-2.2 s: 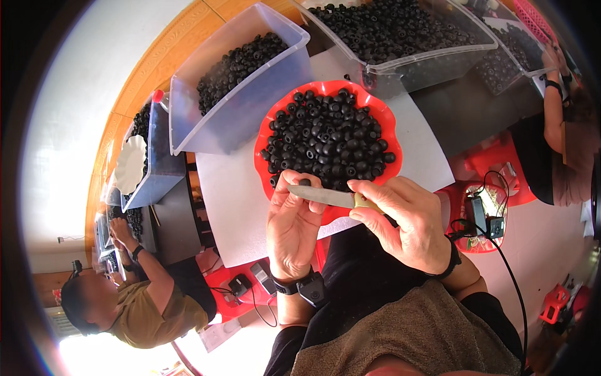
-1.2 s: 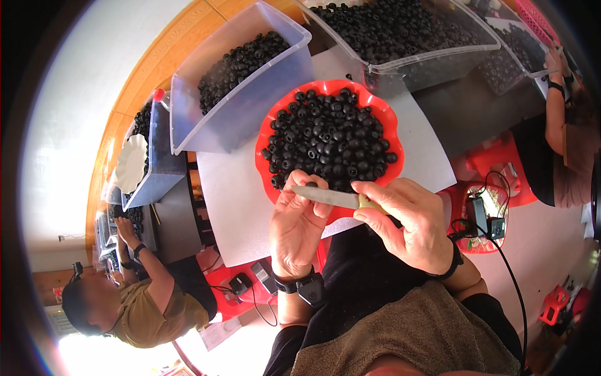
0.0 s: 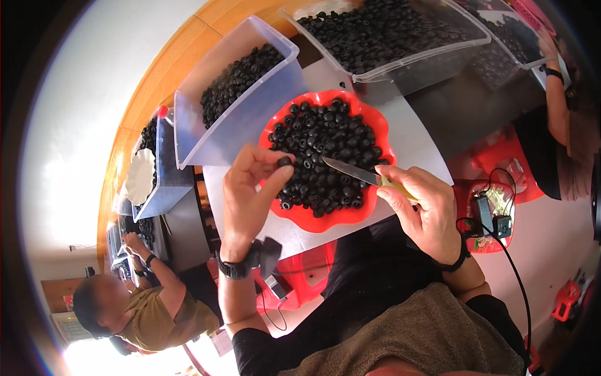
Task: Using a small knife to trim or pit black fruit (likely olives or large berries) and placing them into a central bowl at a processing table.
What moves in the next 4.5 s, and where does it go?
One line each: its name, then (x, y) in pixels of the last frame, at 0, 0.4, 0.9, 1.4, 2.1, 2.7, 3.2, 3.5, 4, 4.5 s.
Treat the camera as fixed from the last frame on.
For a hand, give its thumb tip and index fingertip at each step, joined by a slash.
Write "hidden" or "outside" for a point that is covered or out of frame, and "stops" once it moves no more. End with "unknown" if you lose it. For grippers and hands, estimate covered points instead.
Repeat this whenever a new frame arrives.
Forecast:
small knife with pale yellow handle: (374, 179) (353, 196) (340, 215) (329, 213) (331, 217) (333, 207) (332, 211) (306, 256) (338, 210) (336, 260)
black olive-like piece: (285, 163) (294, 198) (293, 201) (289, 203) (289, 203) (294, 207) (296, 206) (310, 204) (302, 206) (339, 226)
left hand: (286, 169)/(281, 160) (287, 202)/(295, 187) (285, 209)/(289, 190) (286, 212)/(281, 200) (282, 211)/(281, 200) (286, 208)/(285, 204) (288, 206)/(284, 201) (306, 206)/(302, 200) (293, 206)/(291, 199) (331, 229)/(327, 217)
right hand: (380, 192)/(386, 171) (361, 208)/(363, 184) (349, 230)/(349, 198) (339, 227)/(336, 196) (342, 228)/(340, 198) (345, 215)/(345, 206) (345, 214)/(343, 224) (324, 254)/(323, 260) (351, 210)/(349, 224) (350, 255)/(351, 266)

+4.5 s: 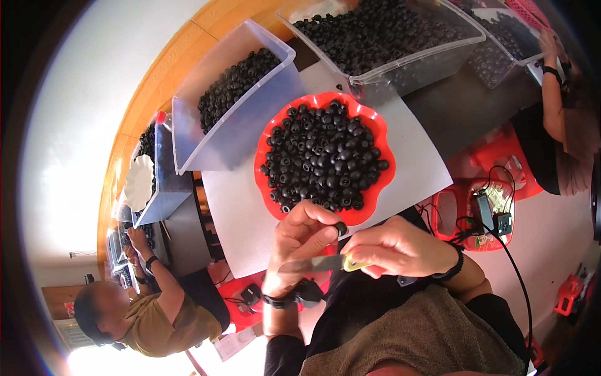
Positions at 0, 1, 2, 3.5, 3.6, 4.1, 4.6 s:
small knife with pale yellow handle: (338, 262) (383, 197) (356, 207) (321, 255) (316, 259) (348, 209) (340, 215)
black olive-like piece: hidden hidden (302, 205) (321, 211) (321, 210) (308, 206) (310, 212)
left hand: (332, 231)/(328, 220) (307, 170)/(305, 162) (295, 212)/(292, 190) (313, 215)/(315, 199) (311, 217)/(313, 199) (299, 211)/(295, 195) (306, 214)/(305, 199)
right hand: (352, 257)/(353, 268) (400, 192)/(390, 213) (370, 211)/(367, 211) (338, 247)/(335, 255) (336, 252)/(333, 259) (361, 206)/(354, 220) (350, 225)/(347, 236)

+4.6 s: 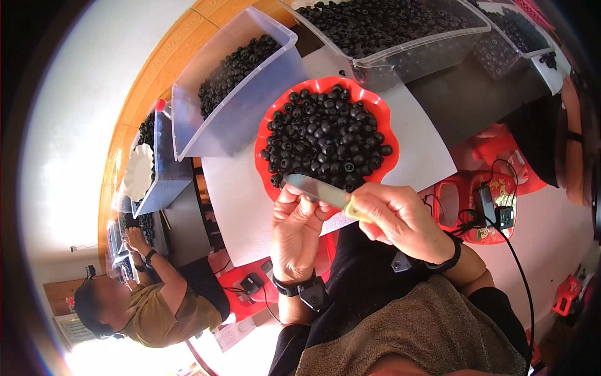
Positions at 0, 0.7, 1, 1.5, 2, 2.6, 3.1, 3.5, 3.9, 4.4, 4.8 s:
small knife with pale yellow handle: (343, 200) (348, 195) (350, 195) (322, 235) (348, 191) (363, 162) (353, 160) (372, 144) (364, 165) (416, 139) (417, 142)
black olive-like piece: (312, 196) (309, 193) (311, 191) (325, 184) (313, 187) (322, 184) (331, 189) (316, 187) (343, 195) hidden hidden
left hand: (307, 198)/(306, 183) (301, 204)/(298, 182) (299, 197)/(299, 184) (311, 190)/(319, 174) (305, 192)/(302, 178) (314, 194)/(312, 176) (327, 197)/(316, 184) (308, 194)/(309, 179) (341, 205)/(337, 192) (297, 125)/(295, 103) (334, 128)/(336, 113)
right hand: (353, 210)/(349, 223) (362, 196)/(355, 205) (365, 196)/(358, 204) (340, 234)/(337, 239) (363, 192)/(355, 202) (355, 193)/(355, 193) (343, 190)/(344, 195) (356, 175)/(358, 181) (356, 193)/(360, 200) (399, 161)/(398, 171) (402, 166)/(402, 175)

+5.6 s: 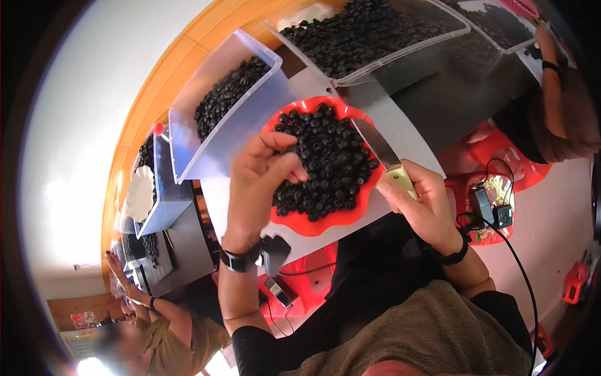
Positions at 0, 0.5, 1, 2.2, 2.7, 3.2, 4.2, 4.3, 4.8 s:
small knife with pale yellow handle: (392, 164) (332, 229) (323, 235) (303, 207) (298, 197) (303, 212) stops
black olive-like piece: (292, 150) (294, 218) (292, 226) (271, 199) (271, 209) (266, 203) (268, 210) stops
left hand: (295, 159)/(293, 142) (290, 223)/(291, 208) (282, 231)/(287, 217) (264, 208)/(262, 198) (265, 213)/(265, 208) (259, 210)/(259, 200) (261, 213)/(257, 210) stops
right hand: (379, 187)/(382, 191) (338, 242)/(345, 217) (329, 250)/(336, 223) (309, 224)/(314, 194) (305, 210)/(313, 188) (309, 228)/(313, 200) (310, 212)/(306, 228) stops

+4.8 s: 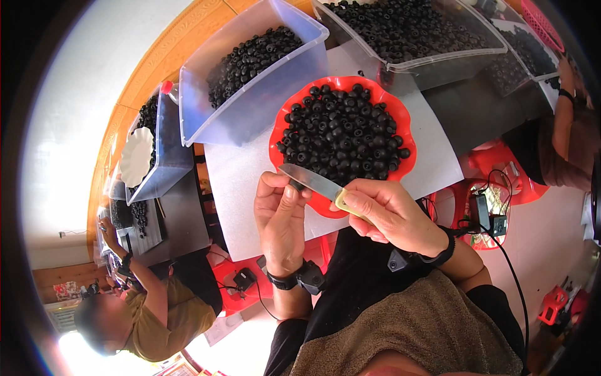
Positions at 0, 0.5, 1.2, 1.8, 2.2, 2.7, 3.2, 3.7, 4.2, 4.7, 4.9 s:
small knife with pale yellow handle: (336, 193) (317, 221) (342, 192) (378, 171) (406, 159) (416, 158) (470, 93) hidden outside (254, 21) (256, 22)
black olive-like piece: (297, 184) (317, 183) (310, 176) (295, 152) hidden hidden hidden hidden hidden hidden hidden
black olive-like piece: hidden hidden hidden hidden hidden hidden (293, 86) (250, 39) (218, 33) (229, 30) (230, 30)
left hand: (289, 186)/(285, 183) (309, 187)/(304, 182) (302, 184)/(297, 179) (270, 155)/(267, 145) (295, 98)/(295, 90) (303, 108)/(301, 101) (287, 92)/(290, 79) (226, 40)/(252, 18) (203, 40)/(212, 36) (214, 37)/(226, 20) (216, 36)/(226, 20)
right hand: (350, 193)/(339, 213) (333, 220)/(335, 239) (350, 205)/(353, 195) (387, 187)/(384, 183) (419, 169)/(409, 167) (429, 167)/(418, 167) (487, 106)/(450, 115) unknown

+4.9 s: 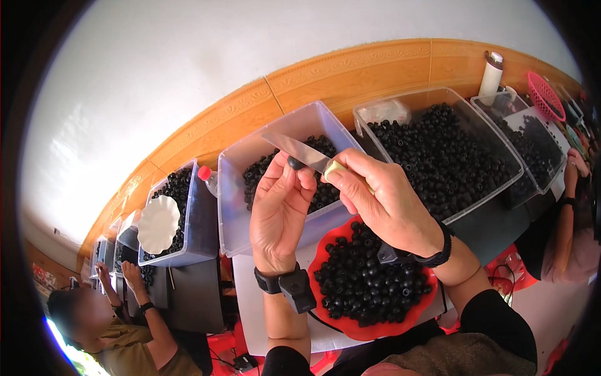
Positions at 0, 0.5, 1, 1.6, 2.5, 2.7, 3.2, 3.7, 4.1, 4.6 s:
small knife with pale yellow handle: (326, 165) (326, 169) (324, 171) (331, 163) (325, 173) (321, 174) (311, 200) (331, 168) (328, 172) (298, 250)
black olive-like piece: (296, 162) (295, 163) (297, 165) (302, 165) (293, 166) (294, 168) (299, 171) (305, 168) (301, 170) (320, 169)
left hand: (282, 167)/(291, 147) (280, 167)/(289, 148) (285, 168)/(295, 151) (287, 169)/(299, 148) (280, 168)/(287, 160) (281, 168)/(288, 157) (285, 177)/(295, 160) (290, 169)/(301, 155) (288, 168)/(298, 156) (303, 172)/(314, 159)
right hand: (336, 177)/(343, 181) (331, 179)/(335, 188) (329, 178)/(328, 194) (337, 180)/(342, 185) (336, 186)/(343, 180) (334, 186)/(342, 181) (318, 227)/(320, 230) (342, 178)/(350, 179) (339, 181)/(347, 183) (313, 254)/(318, 249)

